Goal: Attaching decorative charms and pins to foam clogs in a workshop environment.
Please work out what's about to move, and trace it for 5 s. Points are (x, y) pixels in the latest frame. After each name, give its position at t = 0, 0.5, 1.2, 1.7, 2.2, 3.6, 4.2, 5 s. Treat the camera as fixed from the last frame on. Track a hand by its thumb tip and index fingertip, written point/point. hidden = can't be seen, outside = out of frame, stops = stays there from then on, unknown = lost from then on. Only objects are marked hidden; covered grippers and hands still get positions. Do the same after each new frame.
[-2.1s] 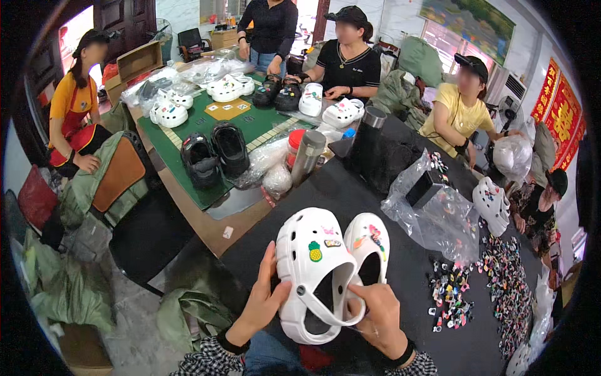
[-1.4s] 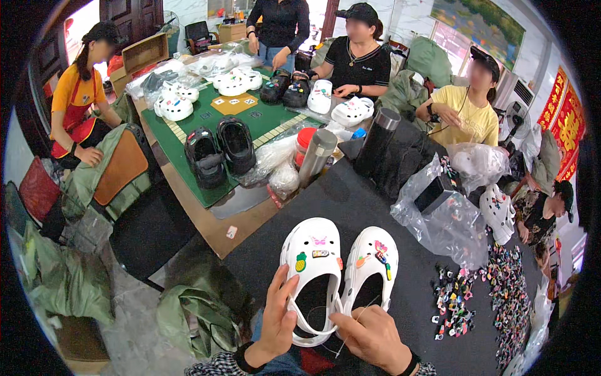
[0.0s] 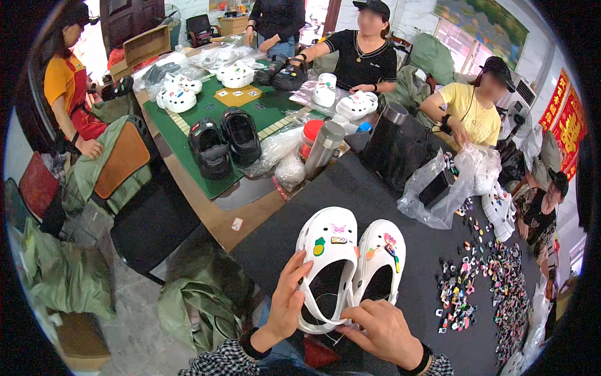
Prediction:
white clog with pink heart charm: (378, 267) (379, 266) (384, 266) (380, 269) (377, 281) stops
right hand: (339, 331)/(344, 318) (338, 330)/(339, 314) (349, 327)/(362, 310) (350, 328)/(348, 302) (390, 341)/(395, 330) (365, 340)/(366, 332) (363, 339)/(366, 333) (365, 342)/(369, 322)

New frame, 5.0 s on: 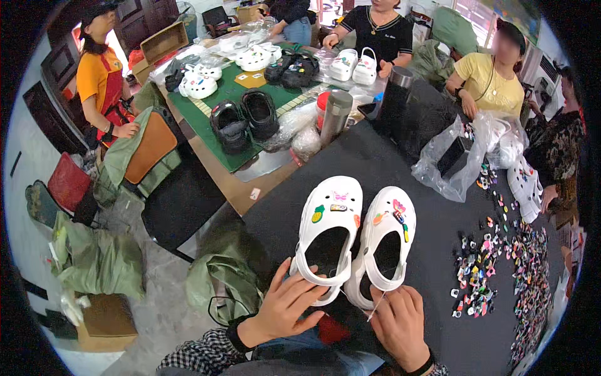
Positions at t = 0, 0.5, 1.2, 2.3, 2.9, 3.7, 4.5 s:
left hand: (322, 309)/(323, 286) (346, 304)/(346, 264) (354, 285)/(352, 251) (351, 284)/(348, 252) (296, 287)/(308, 275) (302, 305)/(311, 290) (292, 295)/(302, 279)
right hand: (370, 315)/(373, 293) (353, 312)/(368, 265) (350, 305)/(367, 260) (364, 320)/(372, 286) (397, 312)/(401, 300) (370, 321)/(372, 295) (370, 320)/(373, 296)

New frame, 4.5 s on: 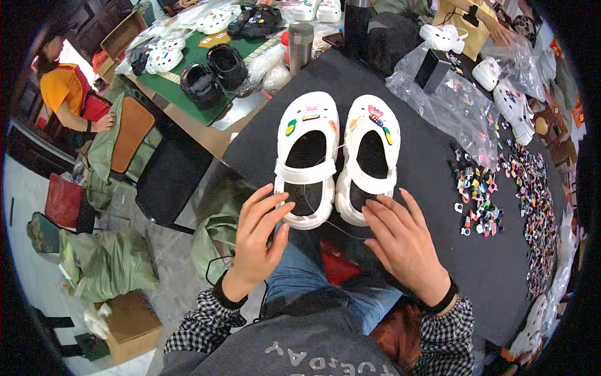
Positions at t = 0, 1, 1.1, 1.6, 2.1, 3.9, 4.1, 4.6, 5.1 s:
white clog with pineapple charm: (306, 160) (341, 142) (353, 136) (356, 135) (365, 138) (377, 144) (378, 145) (382, 147) (385, 148)
white clog with pink heart charm: (369, 160) (395, 145) (404, 140) (407, 142) (410, 141) (404, 108) (403, 106) (400, 102) (398, 100)
black clog with colorful charms: (200, 86) (200, 86) (200, 86) (200, 86) (200, 86) (211, 108) stops
left hand: (282, 225)/(288, 203) (326, 167)/(312, 129) (336, 160)/(324, 124) (343, 161)/(331, 129) (359, 175)/(336, 119) (226, 131)/(219, 121) (219, 138)/(211, 125) (209, 118)/(199, 114) (203, 126)/(196, 115)
right hand: (372, 243)/(368, 212) (423, 161)/(412, 148) (431, 156)/(421, 142) (406, 175)/(429, 135) (411, 188)/(431, 132) (398, 178)/(399, 162) (399, 179)/(400, 163) (402, 177)/(402, 165) (403, 174)/(405, 168)

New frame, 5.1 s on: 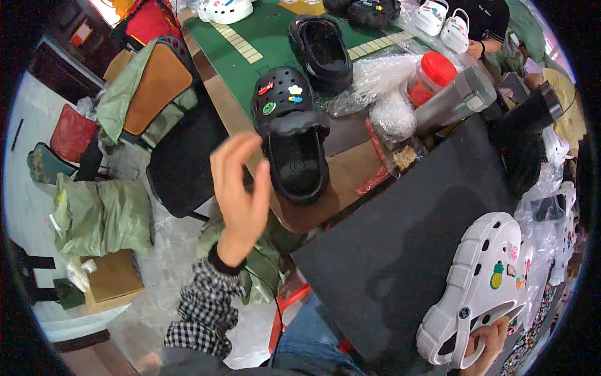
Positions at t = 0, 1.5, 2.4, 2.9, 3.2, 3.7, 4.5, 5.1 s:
white clog with pineapple charm: (472, 288) (465, 279) stops
white clog with pink heart charm: (521, 277) (516, 293) (514, 295) (515, 294) stops
black clog with colorful charms: (291, 133) (289, 127) (289, 136) (289, 135) (290, 134) (281, 119) (279, 90) (278, 86)
left hand: (266, 163)/(260, 141) (295, 202)/(305, 187) (280, 206)/(281, 187) (294, 168)/(276, 149) (293, 172)/(265, 152) (269, 147)/(258, 142) (290, 136)/(262, 118) (296, 137)/(299, 118)
right hand: (472, 337)/(477, 334) (455, 332)/(469, 326) (458, 323)/(470, 320) (459, 322)/(471, 318) stops

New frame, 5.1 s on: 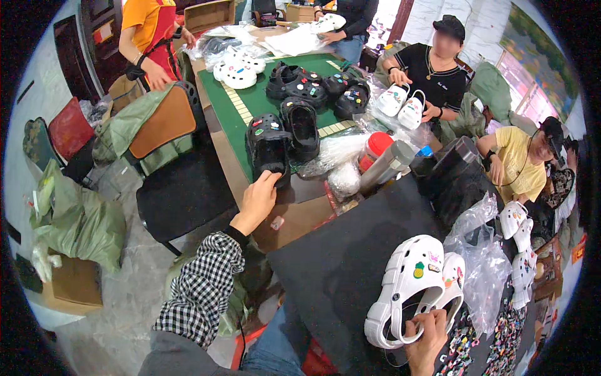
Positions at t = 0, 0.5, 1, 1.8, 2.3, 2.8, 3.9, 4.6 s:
white clog with pineapple charm: (407, 290) (405, 291) (409, 297) (418, 312) (398, 266) (364, 279) stops
white clog with pink heart charm: (450, 289) (450, 290) (455, 290) (468, 292) (442, 256) (370, 261) hidden hidden
black clog with colorful charms: (268, 149) (266, 144) (266, 140) (266, 140) (266, 140) (266, 140) (259, 132) (342, 104)
black clog: (300, 128) (300, 128) (300, 128) (300, 128) (300, 128) (300, 128) (301, 130) (370, 114)
left hand: (275, 187)/(279, 174) (272, 181)/(276, 168) (277, 200)/(279, 179) (285, 215)/(289, 206) (286, 218)/(289, 210) (287, 221)/(289, 213) (285, 229)/(288, 220) (286, 233)/(290, 222)

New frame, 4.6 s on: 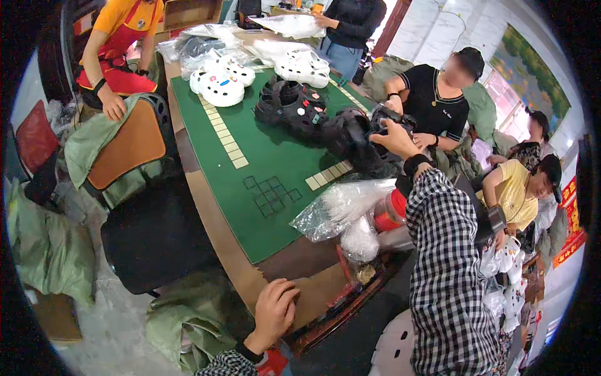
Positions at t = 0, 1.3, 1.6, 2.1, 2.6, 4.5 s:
white clog with pineapple charm: (394, 348) (394, 348) (388, 354) (381, 351) (380, 351) (401, 374)
white clog with pink heart charm: hidden (439, 360) (438, 360) (427, 361) (422, 357) outside
left hand: (292, 301)/(296, 291) outside/(345, 372) outside/(368, 353) outside/(361, 348) outside/(357, 347) outside/(362, 364)
right hand: (371, 136)/(382, 123) outside/(439, 371) outside/(439, 375) outside outside outside

